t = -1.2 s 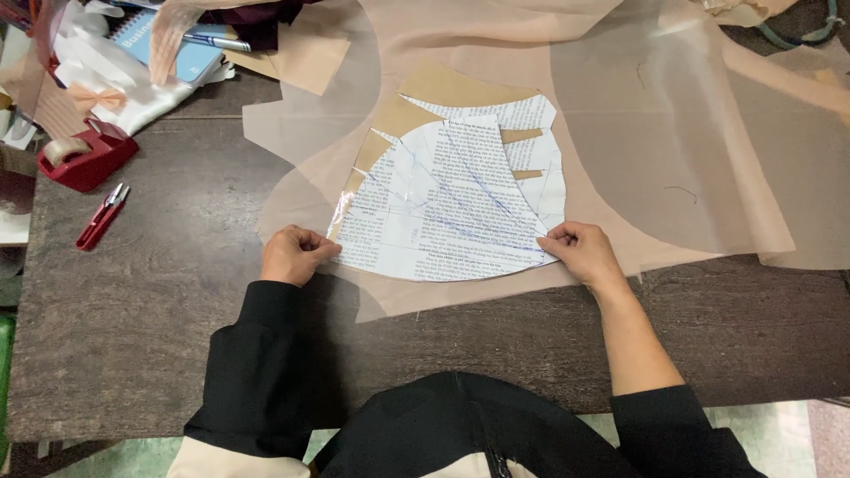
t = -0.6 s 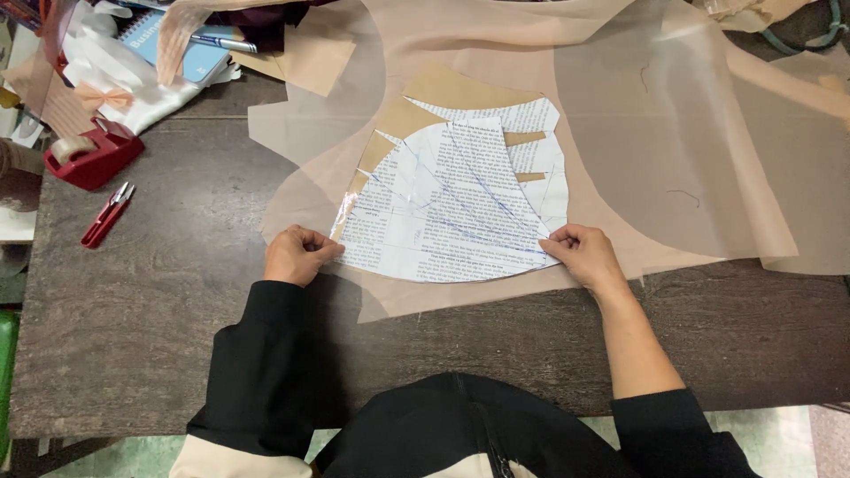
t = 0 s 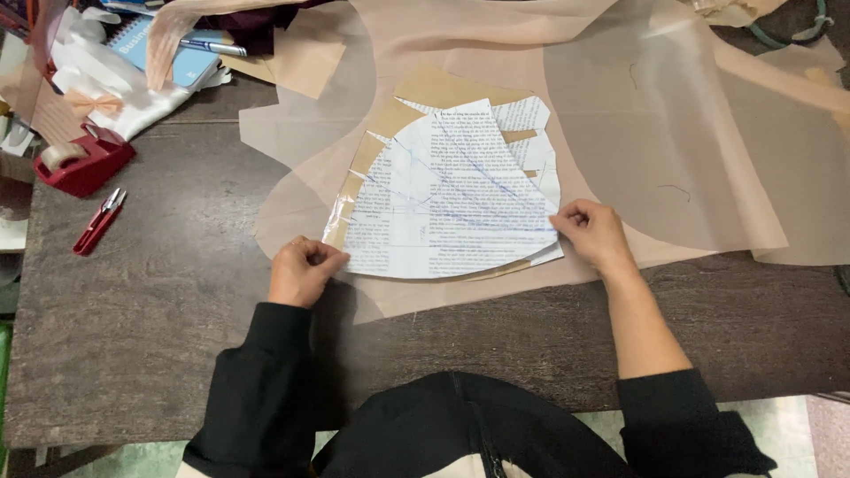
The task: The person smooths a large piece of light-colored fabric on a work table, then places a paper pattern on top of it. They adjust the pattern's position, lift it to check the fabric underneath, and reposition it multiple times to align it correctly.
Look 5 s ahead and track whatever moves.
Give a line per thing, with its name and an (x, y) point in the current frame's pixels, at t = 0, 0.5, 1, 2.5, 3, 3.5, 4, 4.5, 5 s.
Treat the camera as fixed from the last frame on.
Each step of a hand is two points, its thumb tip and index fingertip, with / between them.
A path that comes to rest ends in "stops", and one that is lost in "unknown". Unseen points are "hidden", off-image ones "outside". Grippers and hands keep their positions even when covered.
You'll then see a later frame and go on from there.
white printed paper pattern piece: (446, 200) (453, 196) (451, 200) (447, 182) (262, 120) (230, 147) stops
brown and white slashed paper pattern: (444, 96) (444, 96) (444, 96) (444, 96) (444, 96) (444, 96) (442, 185) (442, 185) (454, 188)
left hand: (345, 258)/(337, 259) (372, 271)/(364, 274) (371, 274)/(362, 277) (367, 249)/(360, 243) (229, 246)/(229, 249) (287, 247)/(287, 250) (328, 248)/(321, 248) (336, 258)/(329, 258) (344, 257)/(340, 265)
right hand: (551, 224)/(557, 221) (562, 194)/(565, 194) (553, 189)/(558, 195) (553, 202)/(552, 199) (574, 207)/(570, 209) (573, 216)/(575, 220) (558, 221)/(569, 217) (562, 199)/(573, 195) (569, 207)/(580, 203)

